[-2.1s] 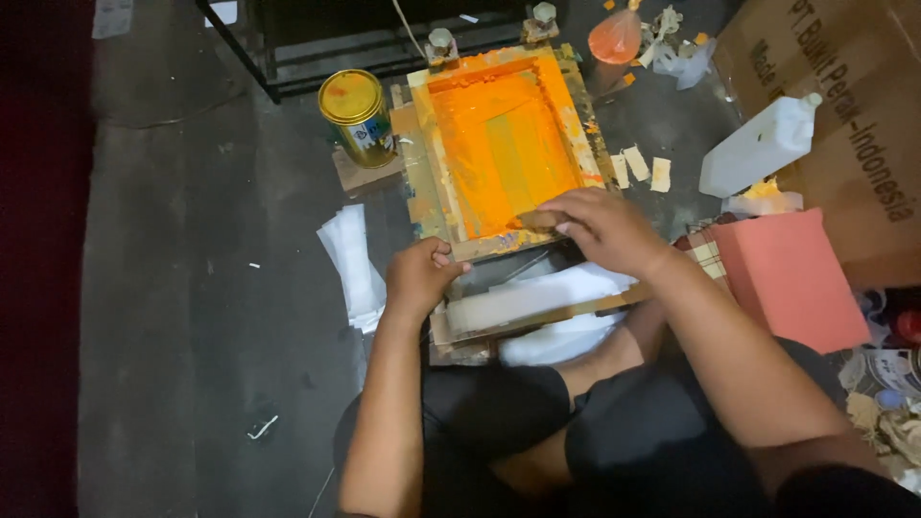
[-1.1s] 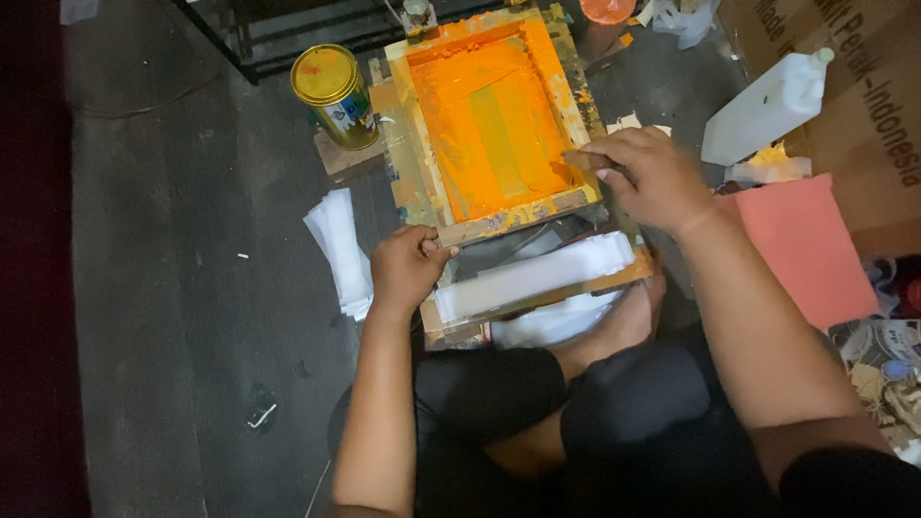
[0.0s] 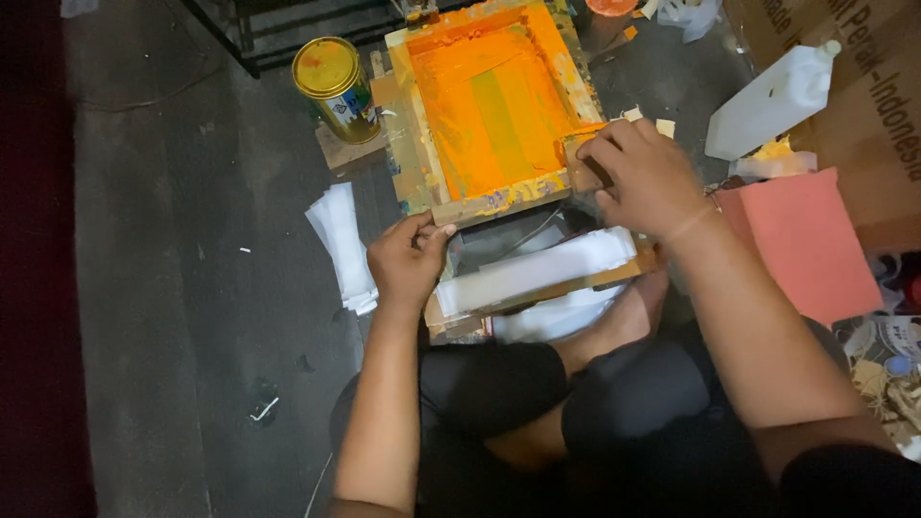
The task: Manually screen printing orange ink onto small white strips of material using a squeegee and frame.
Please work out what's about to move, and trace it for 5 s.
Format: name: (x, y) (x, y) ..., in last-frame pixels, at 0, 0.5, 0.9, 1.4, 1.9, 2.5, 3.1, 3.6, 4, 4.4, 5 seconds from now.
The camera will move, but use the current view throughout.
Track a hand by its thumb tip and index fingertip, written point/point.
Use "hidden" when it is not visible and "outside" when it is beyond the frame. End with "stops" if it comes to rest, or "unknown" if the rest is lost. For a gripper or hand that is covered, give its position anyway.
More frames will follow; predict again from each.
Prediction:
wooden screen frame with orange ink: (495, 108) (497, 104) (495, 99) (496, 90) (482, 49) (459, 13) (461, 19) outside outside outside outside
small wooden squeegee: (587, 158) (593, 149) (594, 140) (603, 114) (582, 19) outside outside outside outside outside outside
translucent white strip: hidden hidden hidden (487, 161) (487, 161) (487, 161) (487, 161) (481, 170) (480, 201) (495, 189) (514, 192)
left hand: (453, 230)/(432, 216) (448, 224)/(430, 213) (446, 220)/(425, 207) (464, 239)/(448, 211) (528, 255)/(503, 207) (509, 243)/(500, 214) (488, 230)/(492, 219) (476, 228)/(479, 211) (462, 227)/(469, 207) (451, 231)/(456, 213) (430, 224)/(424, 214)
right hand: (599, 197)/(586, 155) (590, 190)/(584, 148) (585, 180)/(584, 142) (590, 161)/(590, 118) (594, 69)/(588, 13) outside outside outside outside outside outside

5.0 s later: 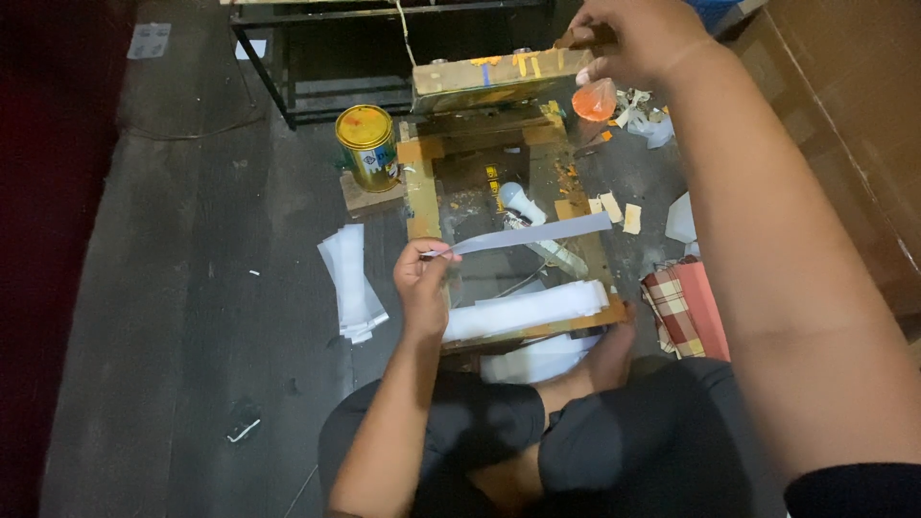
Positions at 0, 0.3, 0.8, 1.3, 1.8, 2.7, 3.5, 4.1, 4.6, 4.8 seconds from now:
wooden screen frame with orange ink: (499, 81) (499, 104) (499, 142) (503, 181) (497, 175) stops
small wooden squeegee: (576, 39) (580, 69) (583, 165) (581, 225) (576, 235) stops
translucent white strip: (525, 235) (511, 224) (473, 198) (469, 205) (476, 205) (515, 236) (532, 251) (464, 277) (422, 268) (383, 257)
left hand: (446, 257)/(443, 248) (439, 256)/(436, 248) (426, 256)/(419, 253) (425, 258)/(418, 252) (440, 265)/(432, 259) (472, 292)/(465, 288) (493, 314)/(487, 307) (404, 319)/(403, 314) (350, 309)/(359, 295) (346, 308)/(339, 300)
right hand: (597, 77)/(584, 41) (601, 105)/(585, 61) (581, 203)/(579, 159) (580, 257)/(573, 230) (574, 262)/(566, 239) (513, 271)/(509, 266) (582, 220)/(582, 218) (534, 258)/(529, 250) (477, 234)/(473, 225) (414, 224)/(399, 208)

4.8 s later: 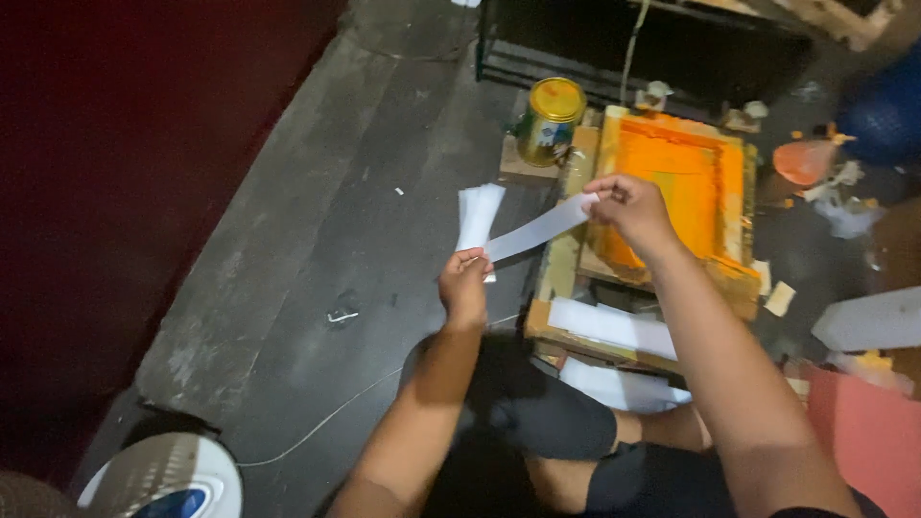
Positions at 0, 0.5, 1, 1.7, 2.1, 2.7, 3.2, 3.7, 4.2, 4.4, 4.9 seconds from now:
translucent white strip: (538, 230) (480, 214) (478, 219) (488, 233) stops
translucent white strip: hidden hidden hidden hidden (730, 344) (730, 344) (730, 344) (731, 341) (784, 319) (806, 279) (818, 302)
left hand: (485, 260)/(481, 251) (486, 254)/(477, 246) (491, 252)/(475, 250) (529, 262)/(526, 259) (629, 335)/(636, 310) (623, 337)/(624, 302) (621, 335)/(624, 305) (620, 335)/(624, 307) (617, 324)/(614, 275) (614, 317)/(607, 270) (663, 342)/(655, 335)
right hand: (595, 210)/(588, 191) (506, 181)/(499, 168) (503, 207)/(485, 185) (720, 330)/(718, 293) (728, 359)/(722, 332) (684, 358)/(681, 325) (680, 353)/(676, 323) (688, 350)/(682, 322) (703, 332)/(710, 302) (713, 315)/(711, 285) (737, 309)/(716, 286)

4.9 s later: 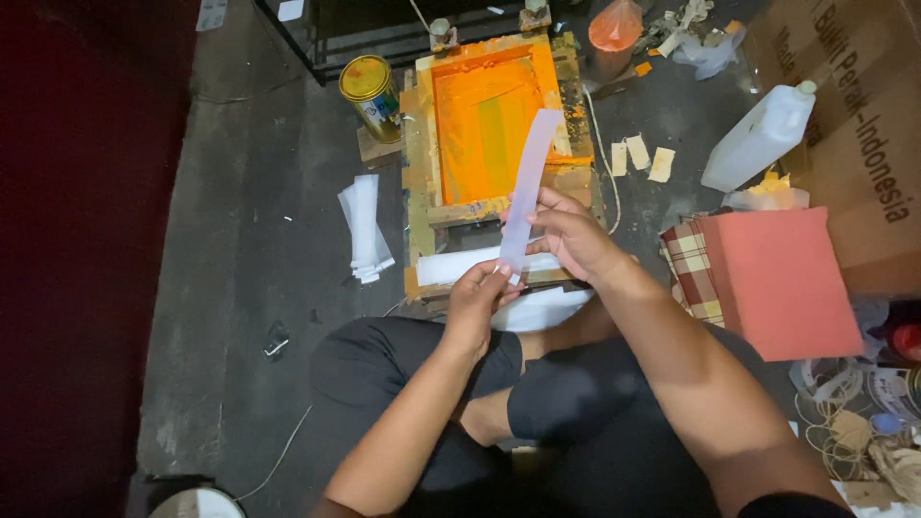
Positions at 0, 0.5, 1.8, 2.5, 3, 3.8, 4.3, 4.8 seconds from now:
wooden screen frame with orange ink: (494, 128) (494, 128) (494, 128) (496, 119) (485, 88) (455, 31) (460, 3) (455, 1)
small wooden squeegee: (567, 178) (567, 178) (566, 167) (566, 161) (549, 113) outside outside outside
translucent white strip: (527, 194) (525, 224) (492, 243) (468, 245) (440, 232) (467, 143) (459, 135) (442, 136)
left hand: (506, 269)/(507, 262) (504, 294)/(504, 293) (483, 291)/(484, 282) (479, 284)/(481, 270) (486, 288)/(488, 270) (499, 199)/(498, 194) (502, 208)/(501, 195) (506, 212)/(498, 193)
right hand: (528, 215)/(512, 200) (546, 194)/(540, 191) (536, 216)/(535, 182) (538, 204)/(530, 177) (536, 139)/(530, 104) (517, 3)/outside outside outside

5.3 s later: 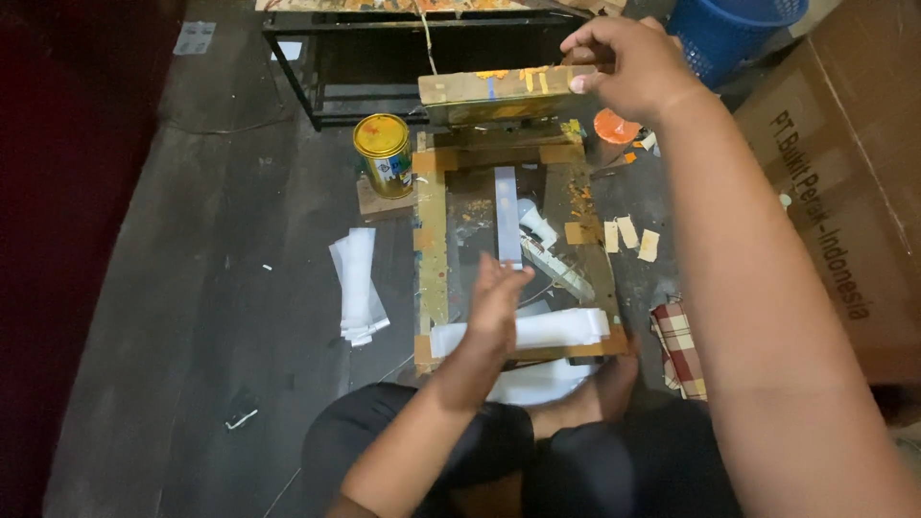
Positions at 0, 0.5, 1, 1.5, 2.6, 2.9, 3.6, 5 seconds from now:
wooden screen frame with orange ink: (507, 95) (509, 129) (519, 167) (515, 190) (516, 197) stops
small wooden squeegee: (587, 56) (587, 110) (593, 198) (583, 229) (578, 243) (576, 243) (502, 143) (520, 258)
left hand: (522, 278)/(485, 254) (425, 283)/(417, 255) (435, 280)/(427, 250) (464, 286)/(445, 261) (461, 296)/(453, 280) (466, 292)/(453, 279) (453, 278)/(450, 279) (456, 272)/(452, 277)
right hand: (586, 86)/(573, 52) (587, 142)/(576, 105) (574, 223)/(570, 192) (563, 267)/(559, 243) (564, 282)/(557, 261) (577, 271)/(560, 254) (521, 153)/(498, 144) (527, 261)/(517, 259)

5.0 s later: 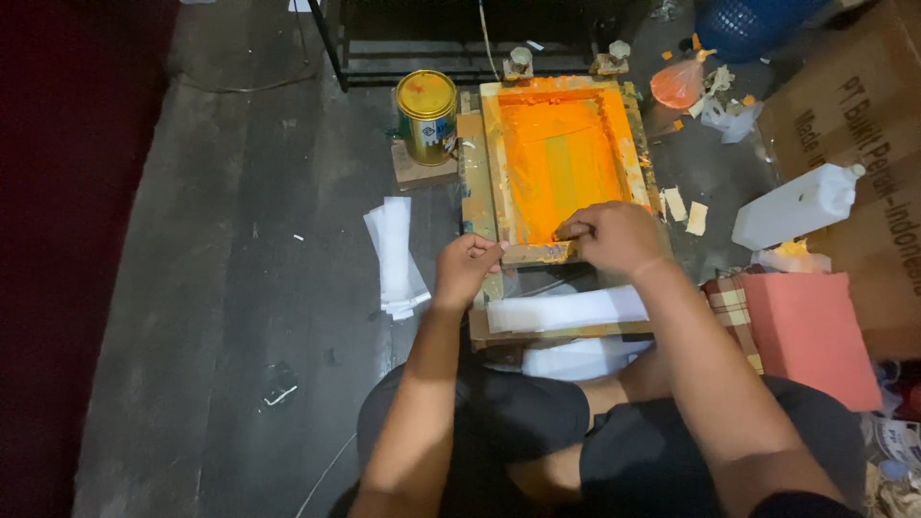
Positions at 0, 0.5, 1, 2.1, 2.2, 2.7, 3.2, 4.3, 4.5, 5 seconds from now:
small wooden squeegee: (576, 232) (551, 152) (548, 158) (570, 233) (570, 232) (571, 165) (547, 147) (564, 235) (572, 192) (542, 156)
right hand: (585, 235)/(572, 233) (561, 156)/(548, 144) (555, 168)/(545, 154) (579, 240)/(568, 233) (578, 240)/(568, 233) (588, 170)/(583, 169) (551, 150)/(551, 157) (569, 249)/(567, 240) (583, 200)/(576, 196) (552, 160)/(553, 157)

